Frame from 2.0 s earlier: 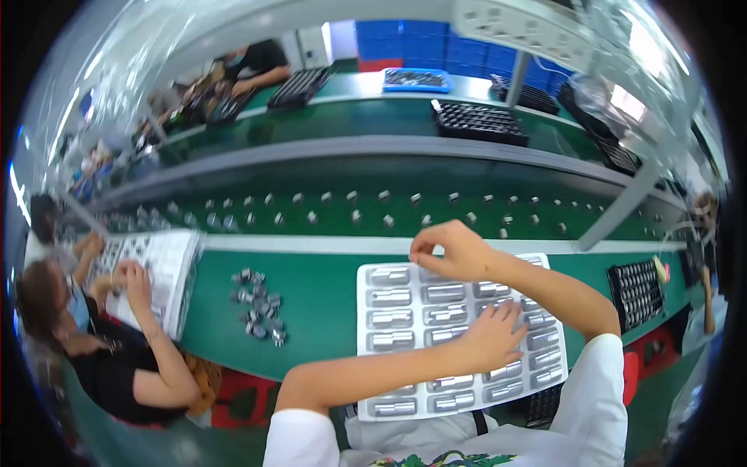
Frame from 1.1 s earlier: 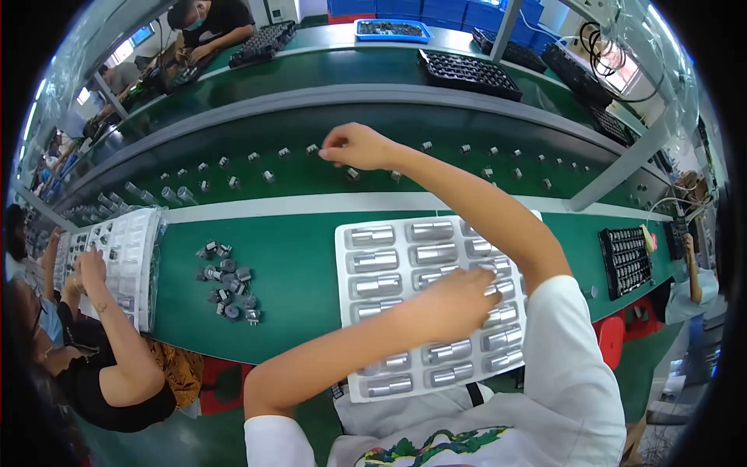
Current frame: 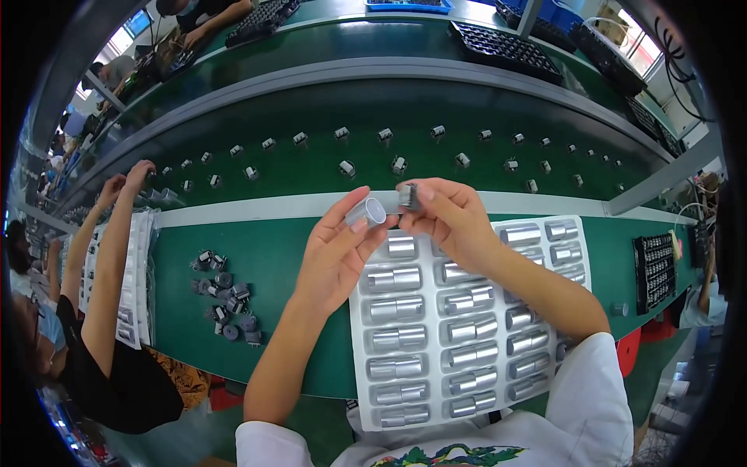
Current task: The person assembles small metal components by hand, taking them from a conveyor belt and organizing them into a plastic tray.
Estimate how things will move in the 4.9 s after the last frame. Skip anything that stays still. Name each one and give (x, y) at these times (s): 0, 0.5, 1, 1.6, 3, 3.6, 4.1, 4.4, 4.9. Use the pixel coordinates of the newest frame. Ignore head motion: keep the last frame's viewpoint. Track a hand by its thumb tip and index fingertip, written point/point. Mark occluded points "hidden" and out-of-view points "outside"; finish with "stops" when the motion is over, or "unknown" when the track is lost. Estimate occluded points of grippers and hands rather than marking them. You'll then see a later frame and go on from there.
silver cylindrical shell: (365, 214) (367, 215) (378, 235) (376, 245) (225, 189) stops
silver cylindrical shell: (402, 246) (402, 246) hidden hidden (345, 205) (352, 207) (348, 214) (346, 214) (327, 225)
dark gray plug insert: (409, 197) (394, 210) (390, 230) (381, 254) (217, 183) stops
dark gray plug insert: (399, 165) (399, 165) (399, 165) (399, 165) (366, 161) (367, 182) (359, 213) (361, 214) (334, 225)
left hand: (361, 223)/(367, 192) (347, 217)/(364, 193) (358, 218)/(389, 218) (402, 243)/(404, 228) (341, 206)/(353, 184) (346, 213)/(354, 191) (348, 216)/(358, 192) (352, 216)/(359, 188) (370, 219)/(371, 200)
right hand: (422, 195)/(403, 182) (412, 227)/(404, 191) (411, 244)/(400, 215) (407, 264)/(399, 240) (381, 143)/(357, 141) (386, 200)/(379, 151) (390, 225)/(369, 186) (385, 228)/(372, 184) (369, 234)/(350, 213)

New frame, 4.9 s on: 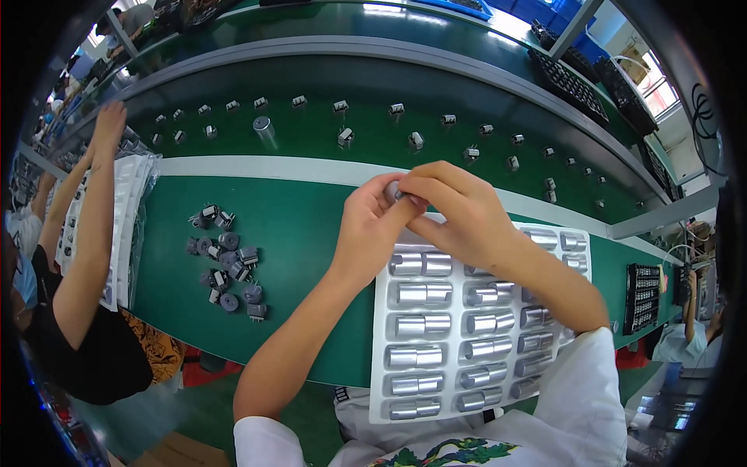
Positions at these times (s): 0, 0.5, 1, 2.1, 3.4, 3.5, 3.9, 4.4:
silver cylindrical shell: (393, 191) (354, 140) (306, 133) stops
silver cylindrical shell: (406, 264) (408, 266) (408, 205) (402, 185) (383, 135) (332, 125) stops
silver cylindrical shell: (438, 264) (438, 264) (438, 264) (438, 264) (434, 265) (439, 259) (423, 204) (410, 188)
dark gray plug insert: (400, 193) (354, 130) (303, 123) stops
dark gray plug insert: (416, 141) (421, 142) (427, 143) (426, 180) (383, 125) (331, 115) stops
dark gray plug insert: (472, 153) (472, 153) (472, 153) (472, 153) hidden hidden (450, 162) (453, 177)
left hand: (417, 197)/(417, 179) (419, 286)/(412, 259) (420, 212)/(414, 190) (383, 176)/(396, 171) (442, 278)/(441, 254) (447, 270)/(448, 244) (425, 211)/(429, 191) (402, 192)/(405, 175)
right hand: (415, 212)/(407, 186) (355, 146)/(354, 121) (419, 135)/(417, 140) (430, 200)/(426, 153) (383, 134)/(381, 103) (401, 142)/(401, 116) (446, 150)/(435, 155) (456, 169)/(437, 165)

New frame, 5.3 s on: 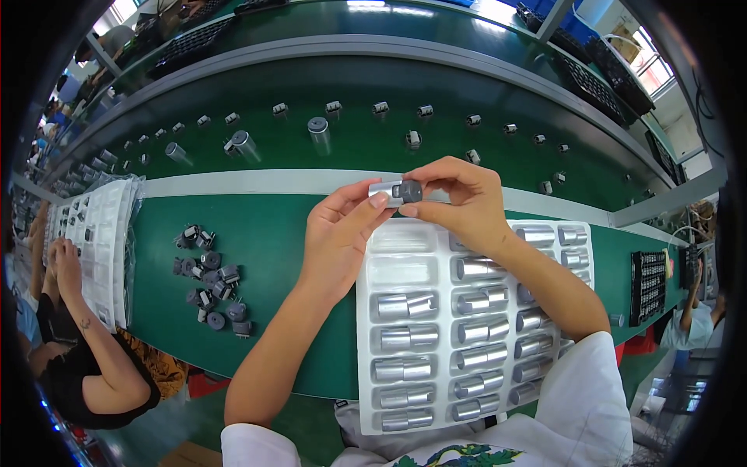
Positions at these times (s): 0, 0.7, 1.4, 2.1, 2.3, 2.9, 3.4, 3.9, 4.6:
silver cylindrical shell: (385, 194) (373, 213) (360, 145) stops
silver cylindrical shell: (391, 305) (391, 305) (390, 300) (383, 201) (388, 206) (386, 231) (393, 222) (367, 138) (314, 132)
silver cylindrical shell: (423, 304) (423, 304) (423, 304) (423, 304) (423, 304) (423, 304) (423, 304) (430, 294) (442, 276)
dark gray plug insert: (410, 191) (382, 217) (361, 133) stops
dark gray plug insert: (413, 139) (413, 139) (394, 130) (442, 196) (435, 201) (418, 234) (403, 234) (382, 135) (310, 122)
dark gray plug insert: (473, 155) (473, 155) (473, 155) (473, 155) (473, 155) (473, 155) (473, 155) (453, 152) (432, 149)
left hand: (375, 196)/(381, 181) (396, 207)/(394, 194) (395, 314)/(399, 292) (369, 202)/(385, 187) (371, 200)/(387, 189) (386, 222)/(398, 213) (423, 244)/(416, 212) (423, 269)/(405, 214) (419, 277)/(424, 237)
right hand: (412, 214)/(410, 174) (393, 226)/(386, 198) (389, 141)/(394, 128) (442, 216)/(440, 176) (436, 222)/(437, 183) (430, 252)/(425, 216) (424, 252)/(417, 233) (378, 157)/(373, 124) (388, 156)/(388, 141)

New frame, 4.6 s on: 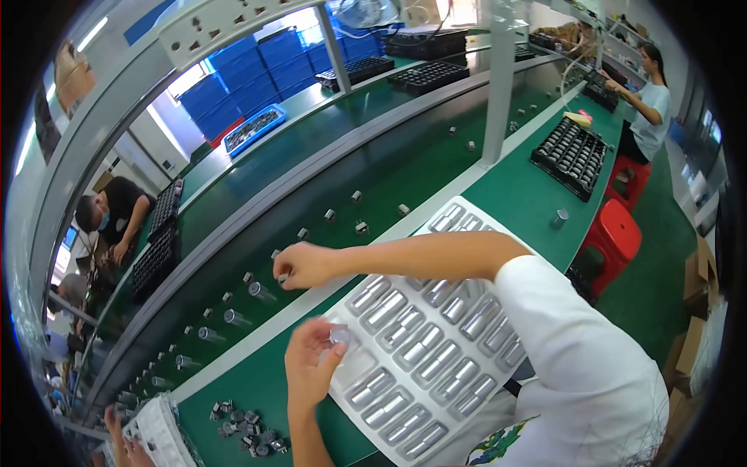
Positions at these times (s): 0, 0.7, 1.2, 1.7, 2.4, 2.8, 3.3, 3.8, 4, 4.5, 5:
silver cylindrical shell: (340, 337) (297, 318) (293, 319) (290, 330) (260, 297) (240, 303) stops
silver cylindrical shell: hidden hidden hidden hidden hidden (363, 305) (324, 307) (292, 308) (296, 298) (298, 309) (294, 310)
dark gray plug insert: (284, 277) (291, 295) (286, 315) (282, 334) (253, 294) (233, 299) stops
dark gray plug insert: (361, 228) (361, 228) (361, 228) (361, 228) (350, 232) (346, 233) (330, 223) (326, 265) (322, 272) (310, 283) (309, 286)
left hand: (345, 345)/(330, 321) (307, 325)/(297, 306) (312, 321)/(304, 302) (334, 318)/(334, 309) (399, 331)/(391, 310) (395, 322)/(387, 305) (338, 306)/(331, 287) (291, 305)/(286, 290) (293, 305)/(290, 288) (290, 313)/(286, 296) (297, 313)/(289, 296)
right hand: (290, 287)/(286, 277) (325, 306)/(309, 290) (333, 318)/(319, 302) (336, 329)/(323, 314) (303, 266)/(291, 250) (343, 246)/(336, 235) (330, 225)/(320, 219) (326, 258)/(316, 259) (323, 267)/(313, 269) (323, 289)/(310, 281) (325, 291)/(315, 279)

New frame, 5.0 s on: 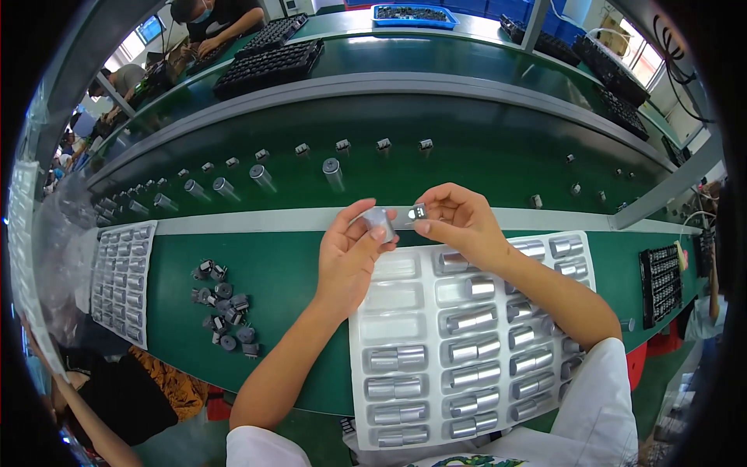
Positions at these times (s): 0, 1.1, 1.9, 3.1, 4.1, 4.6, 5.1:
silver cylindrical shell: (378, 224) (381, 234) (408, 271) (365, 191) stops
silver cylindrical shell: (452, 262) hidden hidden (465, 270) (442, 233) (449, 236) (450, 237)
dark gray plug insert: (418, 212) (413, 243) hidden (360, 181) stops
dark gray plug insert: (536, 201) (536, 201) (536, 201) hidden (478, 237) stops
left hand: (377, 229)/(378, 202) (381, 234)/(378, 221) (415, 281)/(410, 263) (449, 279)/(450, 250) (413, 233)/(417, 221) (421, 241)/(424, 219) (427, 243)/(429, 221)
right hand: (423, 226)/(419, 205) (407, 261)/(414, 240) (410, 289)/(417, 264) (518, 184)/(524, 177) (472, 216)/(452, 223) (456, 251)/(446, 226) (454, 258)/(453, 232)

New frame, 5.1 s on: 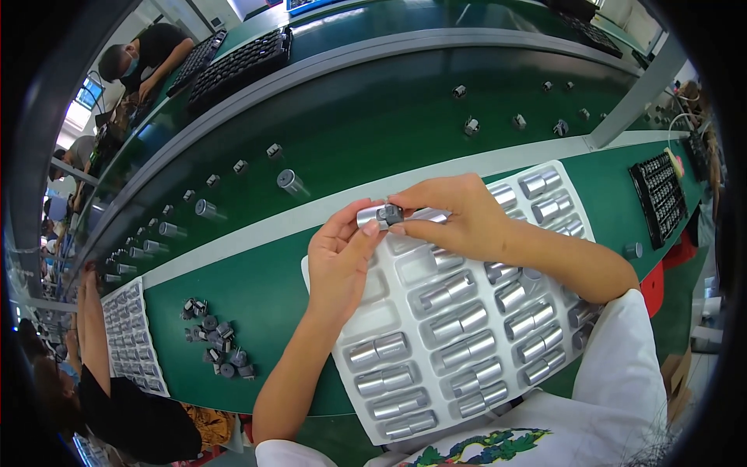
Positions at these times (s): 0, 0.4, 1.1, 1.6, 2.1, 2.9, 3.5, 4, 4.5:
silver cylindrical shell: (370, 218) (363, 227) (390, 173) (371, 172) stops
silver cylindrical shell: (438, 227) (438, 227) (438, 227) (438, 230) (372, 198) (377, 202) (388, 216) (392, 212) (395, 220)
dark gray plug insert: (392, 215) (377, 228) (398, 161) (368, 162) stops
dark gray plug insert: (470, 125) (470, 125) (457, 132) (451, 135) (435, 147) (407, 187) (400, 214) (397, 197) (400, 208)
left hand: (371, 224)/(370, 198) (394, 231)/(378, 194) (435, 244)/(414, 200) (437, 244)/(436, 226) (355, 202)/(361, 182) (366, 206)/(363, 185) (405, 233)/(385, 204) stops
right hand: (406, 232)/(397, 204) (404, 238)/(388, 213) (398, 155)/(394, 131) (447, 148)/(441, 129) (448, 126)/(419, 137) (412, 200)/(403, 178) (414, 226)/(404, 199) (417, 212)/(406, 195) (416, 227)/(401, 203)

